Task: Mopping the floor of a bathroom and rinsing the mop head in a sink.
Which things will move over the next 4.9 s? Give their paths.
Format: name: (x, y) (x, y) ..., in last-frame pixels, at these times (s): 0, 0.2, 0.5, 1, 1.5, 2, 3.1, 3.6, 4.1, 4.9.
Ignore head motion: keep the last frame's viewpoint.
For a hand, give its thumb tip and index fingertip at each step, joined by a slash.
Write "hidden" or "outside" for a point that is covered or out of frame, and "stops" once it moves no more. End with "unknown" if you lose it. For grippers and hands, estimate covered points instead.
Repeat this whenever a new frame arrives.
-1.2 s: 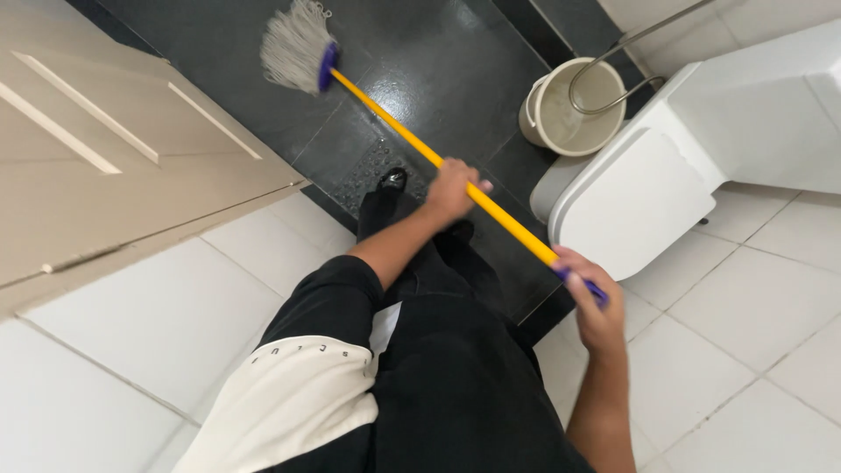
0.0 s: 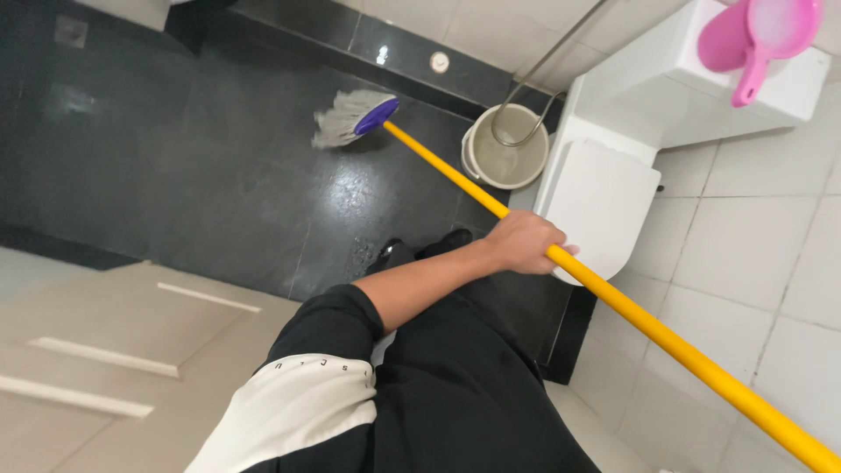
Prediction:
string mop with yellow handle: (526, 229) (582, 180) (592, 147) (585, 140) (492, 107) (415, 126) (366, 91) (470, 167) (408, 140) (288, 60)
left hand: (574, 248)/(546, 250) (639, 233)/(613, 231) (593, 168)/(580, 164) (578, 169)/(572, 169) (486, 151)/(485, 148) (419, 149)/(407, 148) (395, 111)/(379, 113) (493, 188)/(479, 183) (422, 169)/(418, 166) (318, 86)/(303, 87)

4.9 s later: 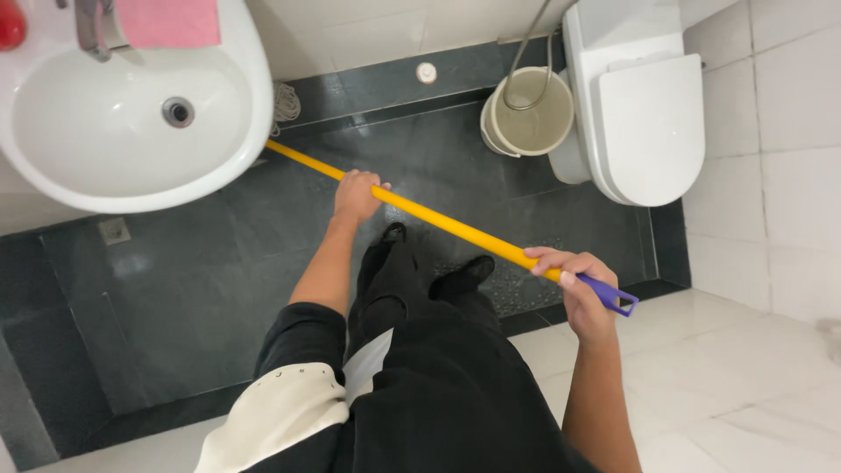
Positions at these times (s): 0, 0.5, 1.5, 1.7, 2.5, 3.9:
string mop with yellow handle: (384, 194) (455, 209) (528, 196) (531, 224) (409, 304) (271, 351)
left hand: (388, 184)/(374, 191) (453, 200)/(443, 208) (570, 205)/(554, 221) (573, 222)/(564, 241) (298, 408)/(337, 396) (69, 234)/(169, 189)
right hand: (565, 276)/(565, 281) (739, 366)/(719, 362) (539, 256)/(516, 256) (538, 256)/(516, 259) (452, 242)/(452, 246) (230, 306)/(216, 311)

